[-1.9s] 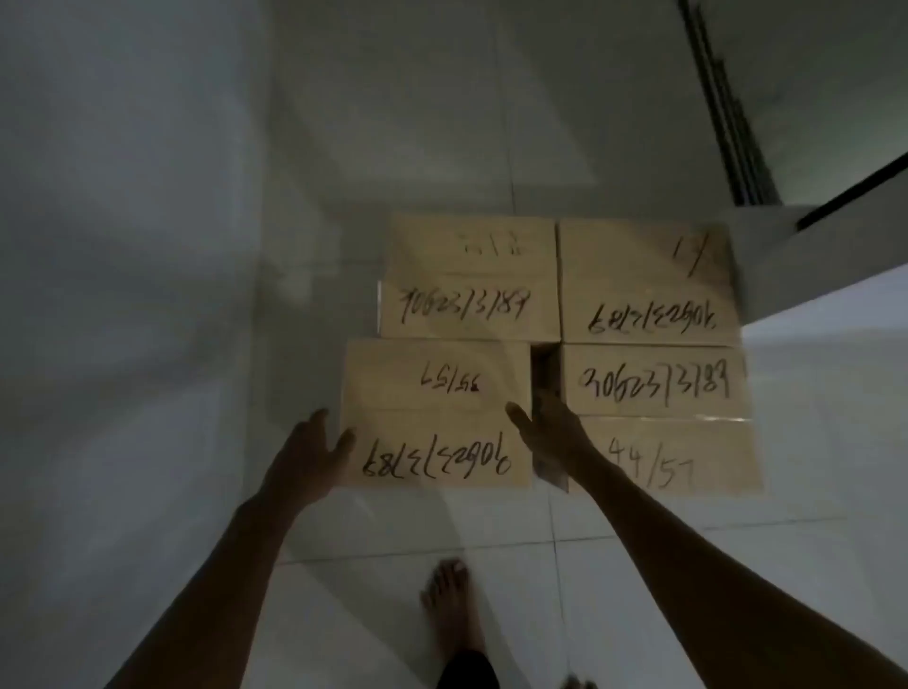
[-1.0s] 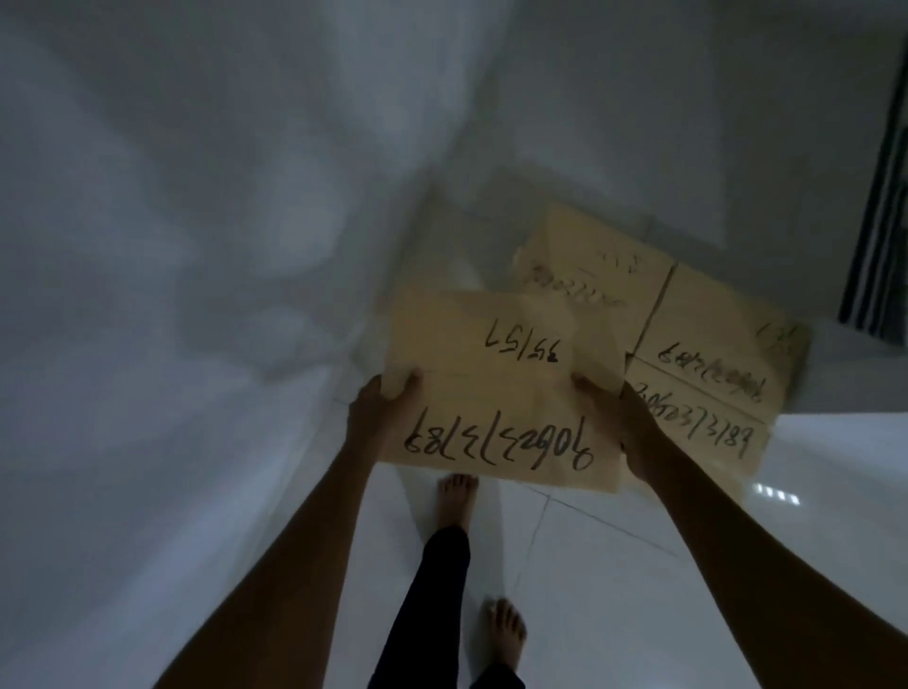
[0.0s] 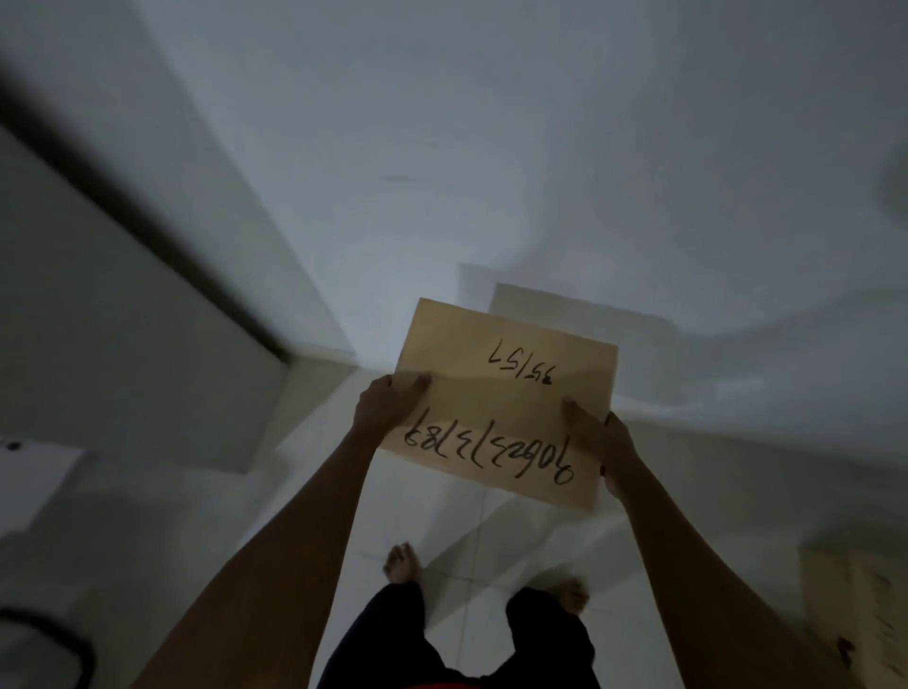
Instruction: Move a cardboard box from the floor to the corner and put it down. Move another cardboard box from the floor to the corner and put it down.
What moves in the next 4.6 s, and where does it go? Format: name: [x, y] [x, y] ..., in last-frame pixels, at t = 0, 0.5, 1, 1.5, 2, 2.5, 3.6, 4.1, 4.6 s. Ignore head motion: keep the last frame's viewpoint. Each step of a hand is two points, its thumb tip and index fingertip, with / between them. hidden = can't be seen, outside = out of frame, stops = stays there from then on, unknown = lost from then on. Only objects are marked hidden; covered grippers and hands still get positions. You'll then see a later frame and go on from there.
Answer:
cardboard box marked 35/57: [501, 402] [325, 397] [297, 382] [317, 402] [306, 383] [313, 376] stops
left hand: [432, 367]/[407, 389] [251, 376]/[240, 403] [244, 374]/[236, 390] [277, 396]/[270, 401] [281, 389]/[270, 372] [276, 384]/[267, 361] [607, 455]/[620, 401] [848, 573]/[859, 531] outside
right hand: [562, 399]/[567, 410] [365, 379]/[385, 391] [320, 373]/[340, 378] [337, 397]/[353, 405] [333, 380]/[352, 386] [329, 382]/[355, 374] [724, 574]/[780, 592] outside outside

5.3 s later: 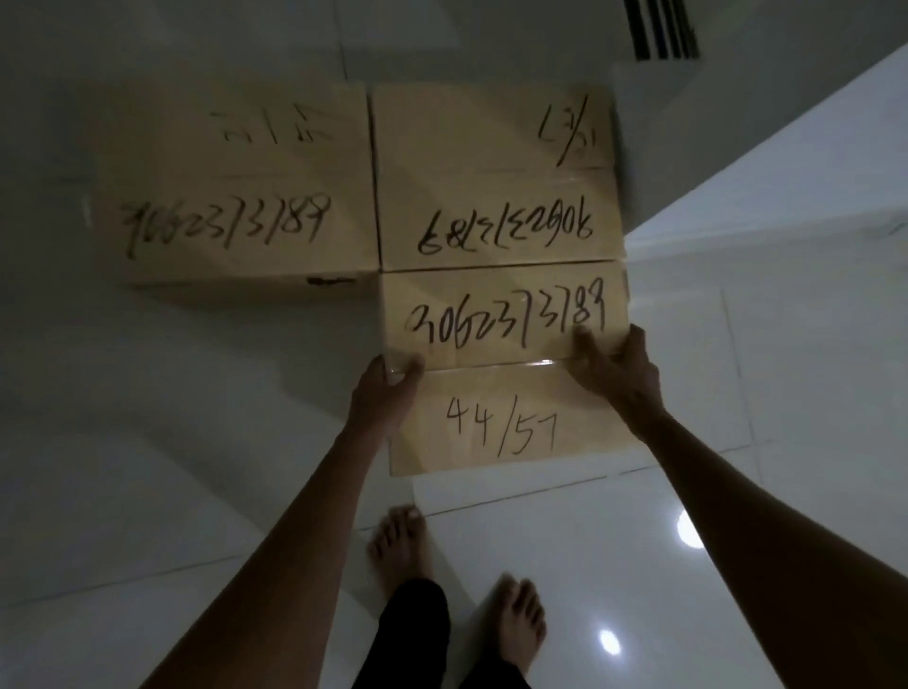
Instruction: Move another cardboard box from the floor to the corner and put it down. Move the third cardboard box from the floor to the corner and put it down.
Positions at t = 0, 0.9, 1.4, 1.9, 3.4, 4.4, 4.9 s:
cardboard box marked 44/57: [508, 367] outside hidden outside outside outside outside

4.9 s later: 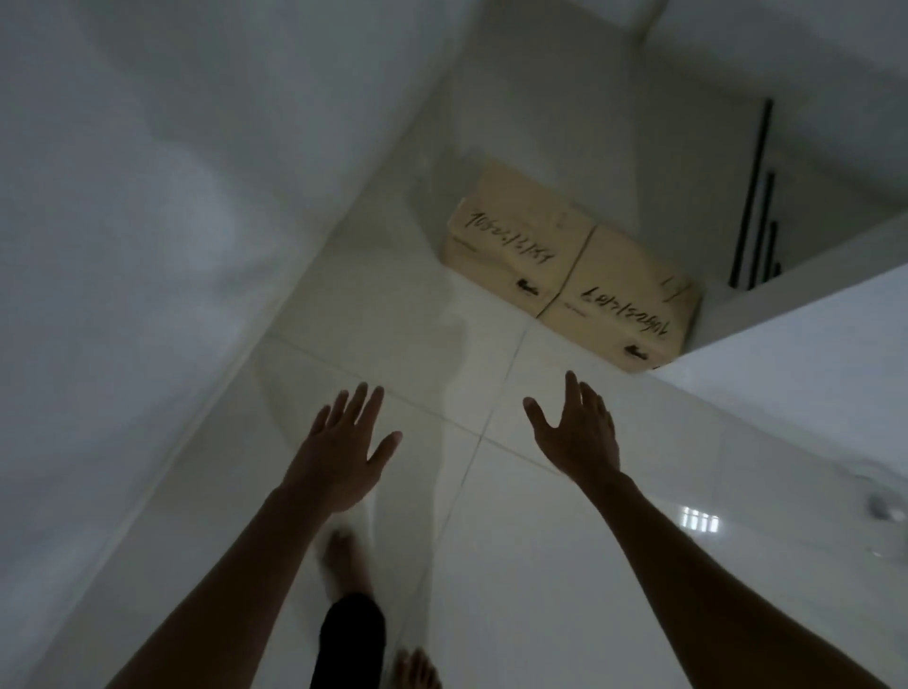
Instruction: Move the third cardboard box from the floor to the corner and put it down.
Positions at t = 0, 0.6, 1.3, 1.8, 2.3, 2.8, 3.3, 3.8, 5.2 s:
cardboard box marked 21/57: [516, 237] [516, 237] [485, 226] [475, 222] [403, 233] outside outside outside outside
left hand: [400, 429]/[377, 381] [476, 226]/[454, 209] [474, 200]/[435, 212] [458, 198]/[416, 217] [311, 242]/[248, 298] unknown
right hand: [528, 401]/[574, 372] [593, 239]/[621, 245] [535, 216]/[555, 194] [518, 202]/[539, 183] [476, 159]/[495, 100] outside unknown

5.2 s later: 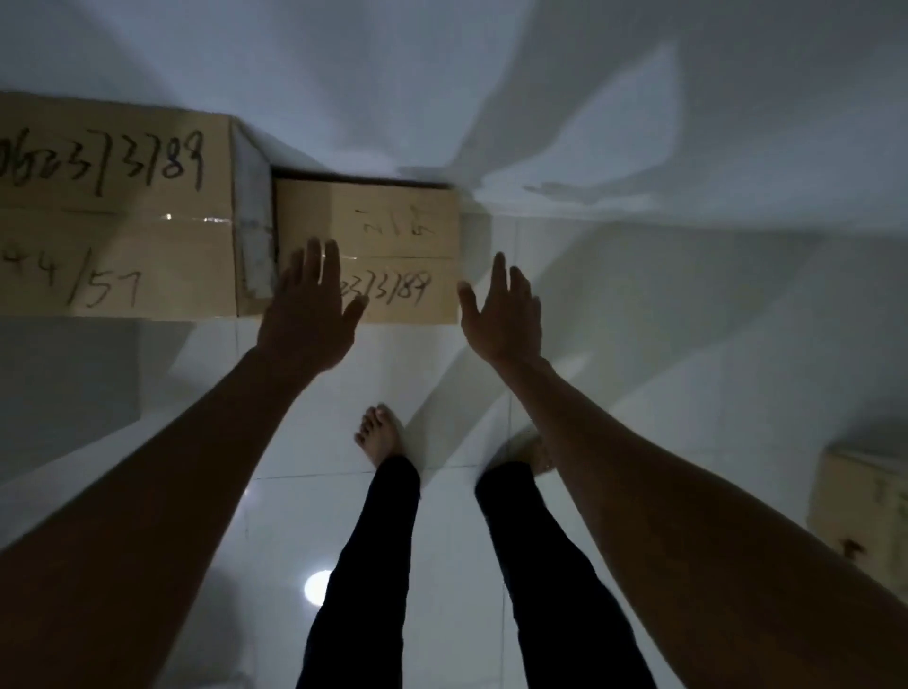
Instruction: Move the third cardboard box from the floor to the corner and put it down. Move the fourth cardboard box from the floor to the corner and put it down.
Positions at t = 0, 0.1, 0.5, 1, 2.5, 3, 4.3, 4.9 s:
cardboard box marked 15/57: [863, 511] [863, 511] [863, 511] [863, 511] [863, 521] [895, 490] outside [651, 389]
left hand: [362, 299]/[326, 243] [401, 292]/[361, 224] [803, 483]/[743, 352] outside outside outside outside [678, 594]/[499, 541]
right hand: [466, 282]/[506, 255] [513, 299]/[553, 268] outside outside outside/[897, 586] outside outside outside

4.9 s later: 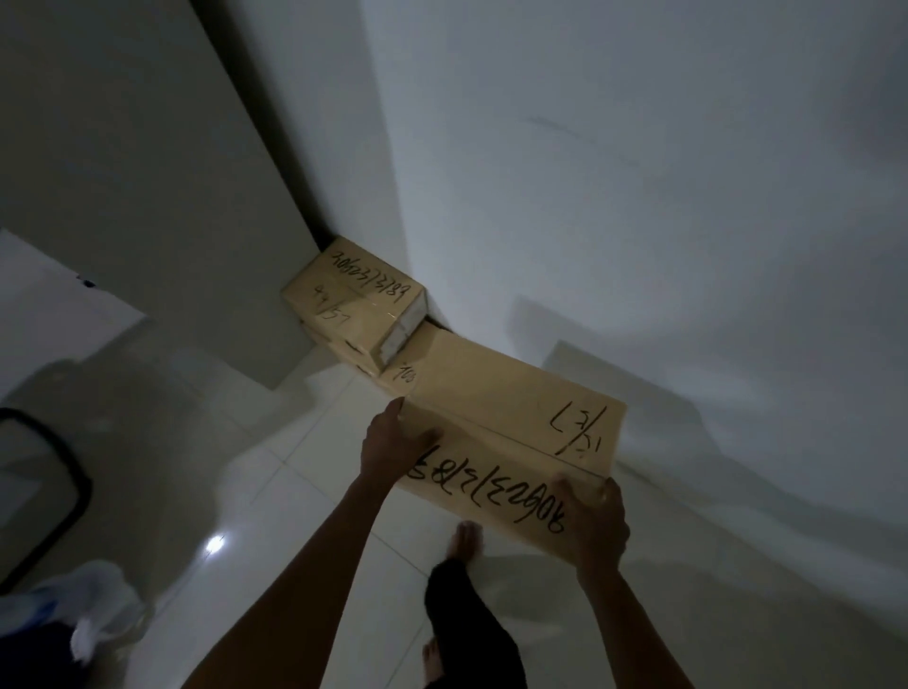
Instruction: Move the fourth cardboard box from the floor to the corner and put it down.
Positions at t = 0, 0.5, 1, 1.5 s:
cardboard box marked 15/57: [508, 445] [449, 361] [446, 351] [436, 338]
left hand: [443, 428]/[407, 401] [415, 369]/[395, 347] [412, 365]/[403, 333] [411, 355]/[406, 323]
right hand: [558, 476]/[595, 478] [482, 394]/[512, 400] [471, 386]/[499, 395] [467, 373]/[495, 380]

